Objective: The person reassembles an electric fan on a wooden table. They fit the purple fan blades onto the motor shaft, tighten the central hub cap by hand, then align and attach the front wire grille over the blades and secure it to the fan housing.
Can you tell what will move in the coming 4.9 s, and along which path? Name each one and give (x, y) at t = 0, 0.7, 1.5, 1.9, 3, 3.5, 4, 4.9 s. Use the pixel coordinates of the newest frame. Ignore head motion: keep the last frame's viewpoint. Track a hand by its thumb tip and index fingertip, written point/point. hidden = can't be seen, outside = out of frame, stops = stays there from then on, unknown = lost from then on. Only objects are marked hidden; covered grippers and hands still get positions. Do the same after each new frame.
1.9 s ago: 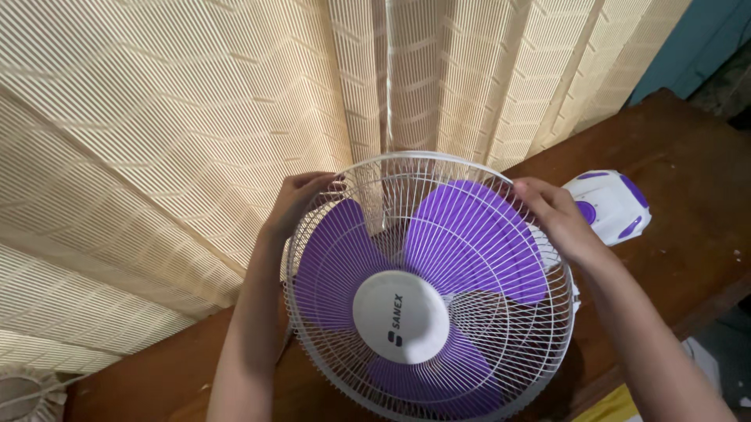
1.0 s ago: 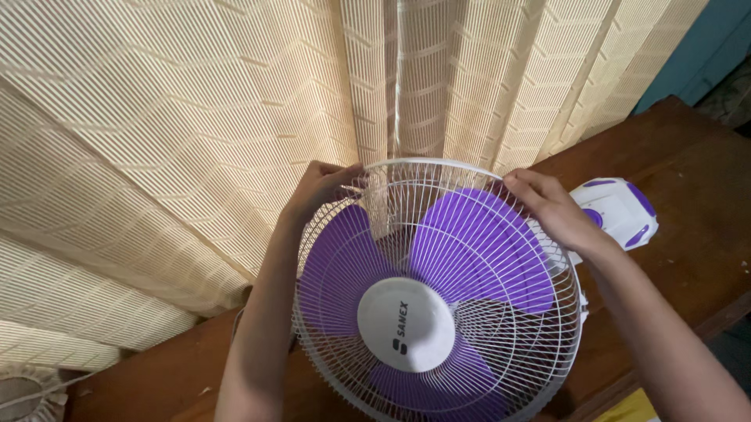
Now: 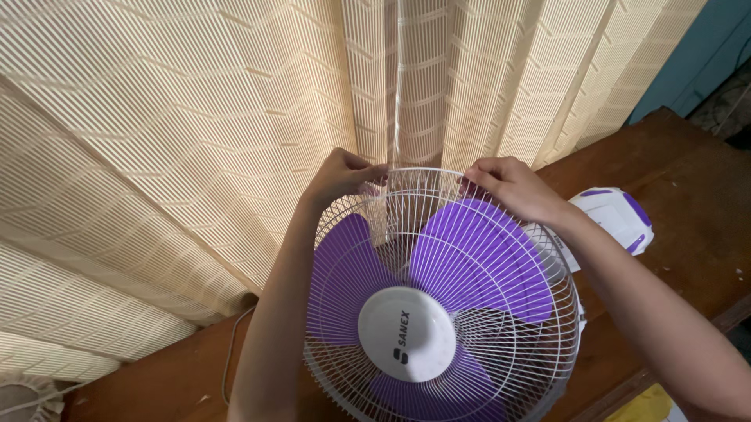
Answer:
white and purple electric fan: (437, 307) (431, 306) (430, 300) (437, 303) (439, 293) (426, 277) (430, 279) (426, 287)
left hand: (385, 169)/(380, 180) (335, 202)/(336, 196) (299, 301)/(307, 293) (301, 303)/(305, 293) (330, 387)/(339, 379) outside/(376, 413) outside/(377, 409) outside/(386, 420)
right hand: (466, 173)/(467, 195) (424, 216)/(433, 164) (322, 250)/(353, 197) (325, 245)/(355, 206) (334, 298)/(314, 252) (562, 356)/(603, 321) (545, 409)/(528, 353) (537, 403)/(522, 361)

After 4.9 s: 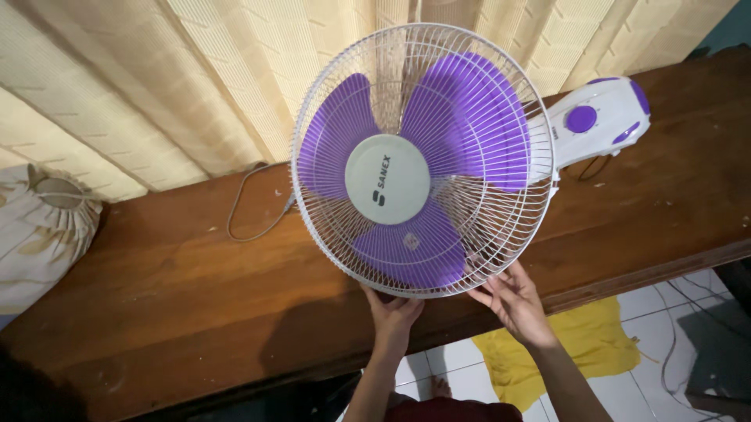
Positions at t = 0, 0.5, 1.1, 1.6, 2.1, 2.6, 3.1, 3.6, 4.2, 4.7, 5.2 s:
white and purple electric fan: (420, 168) (419, 167) (417, 164) (410, 166) (426, 175) (426, 171) (435, 176) (438, 168) (428, 168) (427, 157) (429, 143)
left hand: (416, 298)/(362, 275) (385, 287)/(346, 270) (552, 131)/(559, 113) (550, 123)/(535, 102) (413, 27)/(407, 30) (306, 113)/(326, 131) (306, 128)/(327, 140) (326, 237)/(334, 233) (338, 240)/(337, 239) (335, 235)/(342, 232) (335, 225)/(358, 226)
right hand: (493, 276)/(490, 244) (539, 230)/(542, 206) (571, 184)/(560, 166) (554, 138)/(543, 134) (470, 44)/(486, 32) (359, 42)/(382, 47) (340, 59)/(378, 72) (371, 75)/(376, 30) (520, 175)/(551, 123) (507, 127)/(523, 98) (505, 106)/(534, 89)

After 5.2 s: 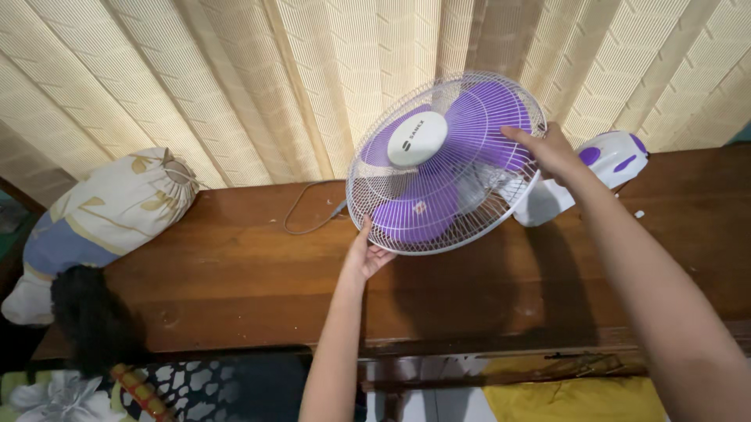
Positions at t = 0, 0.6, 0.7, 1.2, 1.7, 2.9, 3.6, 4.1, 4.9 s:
white and purple electric fan: (449, 161) (447, 174) (444, 180) (442, 185) (444, 187) (435, 140) (444, 137) (440, 144) (442, 177)
left hand: (364, 217)/(383, 228) (360, 229)/(376, 233) (363, 235)/(372, 244) (368, 242)/(368, 251) (356, 224)/(363, 238) (361, 102)/(329, 103) (361, 90)/(327, 85) (347, 111)/(329, 107) (341, 171)/(335, 160)
right hand: (505, 130)/(535, 129) (502, 172)/(537, 156) (498, 182)/(535, 162) (527, 179)/(531, 166) (504, 202)/(506, 178) (451, 190)/(452, 171) (452, 204)/(451, 185) (459, 205)/(458, 186) (478, 197)/(480, 178)

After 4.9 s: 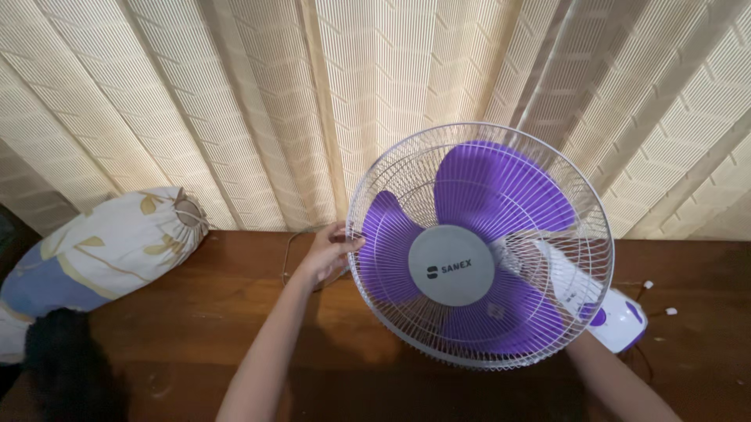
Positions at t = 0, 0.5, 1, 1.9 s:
left hand: (361, 242)/(354, 225) (363, 261)/(360, 248) (364, 274)/(358, 271) (364, 285)/(363, 284)

